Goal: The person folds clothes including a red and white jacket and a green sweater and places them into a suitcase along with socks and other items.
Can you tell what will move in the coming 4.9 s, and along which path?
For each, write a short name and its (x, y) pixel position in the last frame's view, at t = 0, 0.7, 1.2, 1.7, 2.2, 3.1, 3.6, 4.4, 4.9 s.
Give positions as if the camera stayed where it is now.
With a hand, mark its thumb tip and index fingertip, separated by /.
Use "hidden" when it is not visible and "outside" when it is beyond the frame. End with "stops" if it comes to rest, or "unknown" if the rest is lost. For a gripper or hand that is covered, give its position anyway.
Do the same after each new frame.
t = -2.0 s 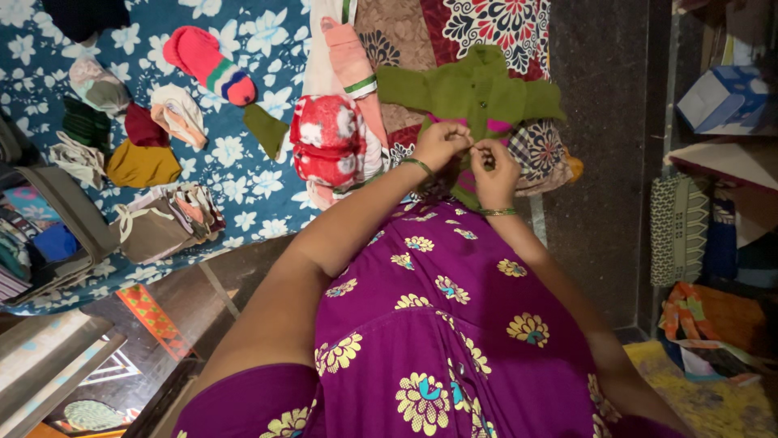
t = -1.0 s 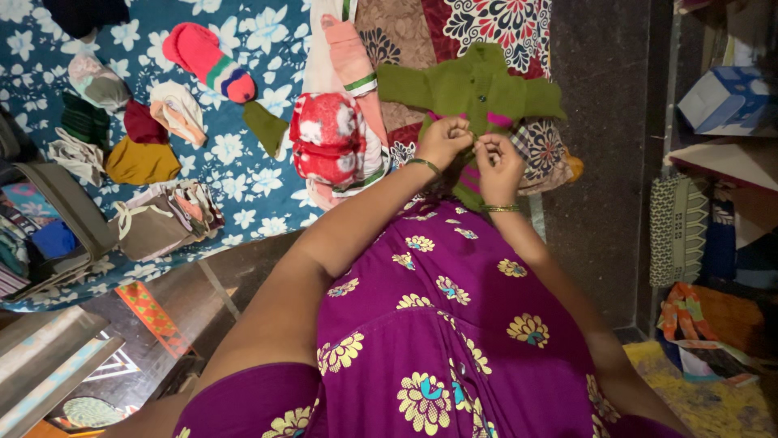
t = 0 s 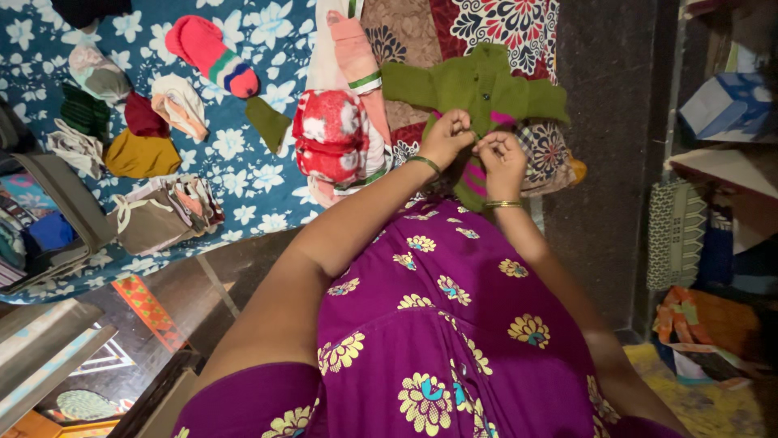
green sweater with pink stripes: (479, 105) (478, 106) (479, 107) (478, 100) (478, 110) (474, 116) (485, 117) (494, 128) (487, 125)
left hand: (473, 136)/(467, 128) (469, 140)/(462, 132) (474, 139)/(472, 128) (471, 134)/(486, 112) (433, 147)/(430, 140) (445, 157)/(445, 143) (446, 152)/(454, 143) (475, 172)/(478, 132) (472, 170)/(466, 159)
right hand: (482, 144)/(487, 141) (480, 146)/(484, 144) (486, 134)/(490, 133) (466, 162)/(500, 134) (509, 178)/(502, 169) (486, 171)/(490, 162) (503, 162)/(509, 152) (485, 175)/(489, 168) (487, 177)/(485, 155)

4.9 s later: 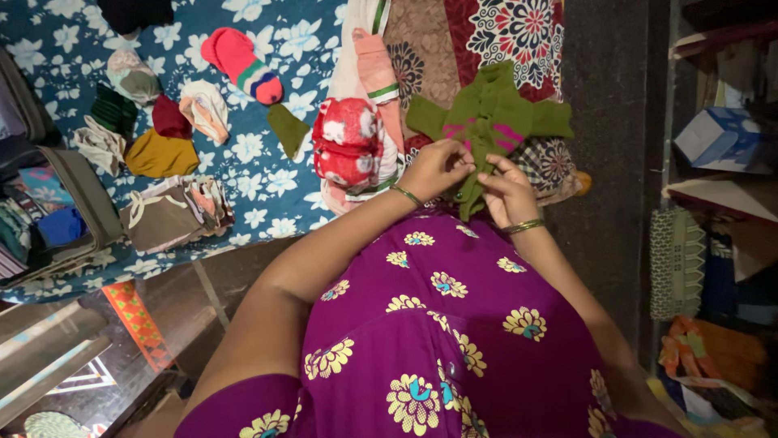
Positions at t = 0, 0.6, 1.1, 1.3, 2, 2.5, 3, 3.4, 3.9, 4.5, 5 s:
green sweater with pink stripes: (485, 128) (481, 126) (477, 126) (480, 129) (477, 119) stops
left hand: (470, 168)/(465, 158) (449, 174)/(451, 166) (449, 189)/(451, 180) (463, 191)/(463, 184) (472, 172)/(471, 166) (476, 165)/(474, 158) (481, 164)/(474, 157) (477, 159)/(473, 155) stops
right hand: (484, 177)/(483, 158) (490, 193)/(499, 172) (486, 197)/(501, 188) (481, 194)/(499, 183) (491, 173)/(503, 160) (493, 169)/(503, 156) (485, 166)/(494, 157) (469, 171)/(486, 160) (467, 172)/(478, 162) (473, 174)/(481, 169) (477, 172)/(486, 167)

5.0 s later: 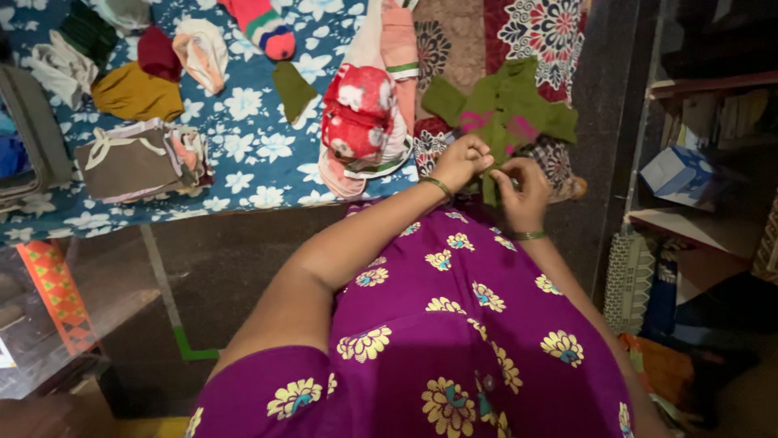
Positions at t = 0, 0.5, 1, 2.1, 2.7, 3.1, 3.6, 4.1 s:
green sweater with pink stripes: (501, 118) (489, 125) (478, 130) (498, 118) (500, 125) (499, 124) (496, 130) (478, 140)
left hand: (489, 158)/(485, 155) (491, 162)/(486, 163) (485, 155)/(483, 169) (499, 146)/(493, 143) (496, 167)/(497, 160) (490, 171)/(498, 148) (464, 138)/(460, 128) (440, 125)/(460, 83)
right hand: (497, 171)/(506, 168) (480, 181)/(484, 173) (470, 181)/(475, 174) (490, 166)/(499, 162) (502, 179)/(508, 169) (505, 172)/(497, 170) (496, 200)/(507, 183) (510, 119)/(531, 84)

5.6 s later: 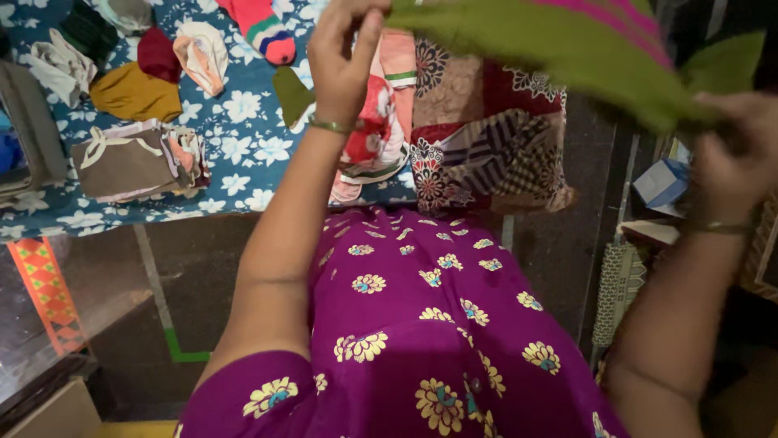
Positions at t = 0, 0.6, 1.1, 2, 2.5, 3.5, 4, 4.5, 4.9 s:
green sweater with pink stripes: (565, 43) (475, 111) (477, 109) (467, 108) (473, 107) (477, 115) (241, 255) (173, 278) (60, 250)
left hand: (374, 22)/(375, 17) (379, 137)/(347, 122) (433, 161)/(430, 123) (417, 167)/(424, 152) (413, 169)/(415, 144) (401, 136)/(414, 127) (192, 228)/(230, 193) (155, 254)/(144, 239) (43, 234)/(36, 223)
right hand: (702, 132)/(701, 108) (536, 170)/(540, 176) (544, 178)/(543, 179) (484, 183)/(481, 160) (478, 174)/(486, 176) (493, 141)/(494, 114) (294, 290)/(279, 272) (124, 236)/(139, 230) (108, 183)/(128, 177)

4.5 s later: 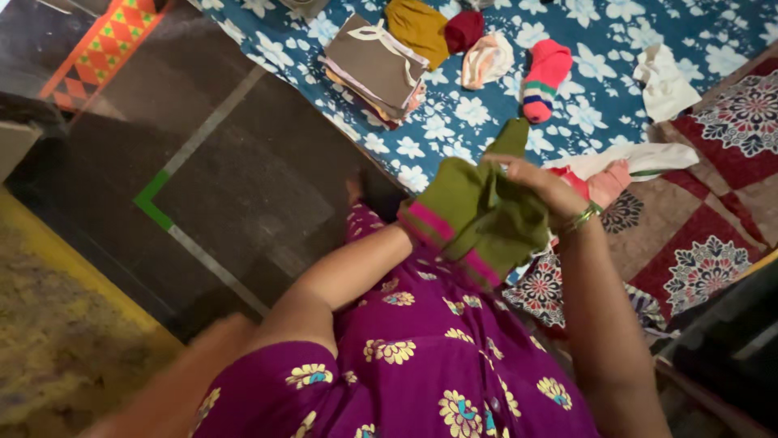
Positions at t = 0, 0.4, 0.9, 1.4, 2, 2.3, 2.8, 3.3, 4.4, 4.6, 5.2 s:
green sweater with pink stripes: (477, 219) (409, 107) (402, 62) (411, 53) outside outside outside outside outside stops
small olive green knit piece: (511, 136) (511, 136) (511, 136) (511, 136) (511, 136) (511, 136) (511, 136) (511, 136) (511, 136) (511, 136) (523, 107)
left hand: (490, 194)/(490, 177) (421, 90)/(416, 74) (409, 56)/(408, 30) (402, 17)/(423, 32) outside outside outside outside outside (385, 78)/(407, 63) (387, 81)/(412, 62)
right hand: (509, 174)/(486, 166) (507, 119)/(480, 110) (465, 67)/(448, 57) (478, 43)/(472, 28) outside outside outside outside (409, 106)/(413, 103) (447, 115)/(448, 113) (499, 119)/(511, 121)

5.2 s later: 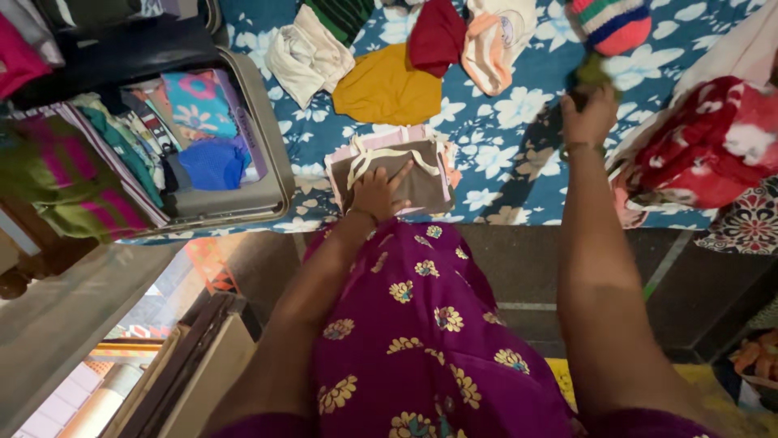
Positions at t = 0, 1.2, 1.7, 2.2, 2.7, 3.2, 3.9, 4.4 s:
small olive green knit piece: (592, 75) (521, 143) (536, 160) (509, 167) (444, 341) hidden hidden hidden
peach and white baby cap: (497, 43) (523, 93) (543, 112) (512, 111) (424, 275) (302, 414) (365, 426) (359, 419)
pale mint, grey and pink baby cap: outside outside (369, 16) (348, 102) (313, 240) (249, 419) outside outside
small dark red cloth: (436, 36) (465, 71) (468, 84) stops
left hand: (405, 207)/(411, 164) (461, 90)/(445, 68) (392, 22)/outside unknown
right hand: (564, 104)/(583, 92) (534, 105)/(555, 82) (550, 106)/(561, 87) (523, 115)/(530, 101) (448, 232)/(443, 232) (316, 375)/(317, 362) (370, 389)/(376, 372) (367, 380)/(371, 357)

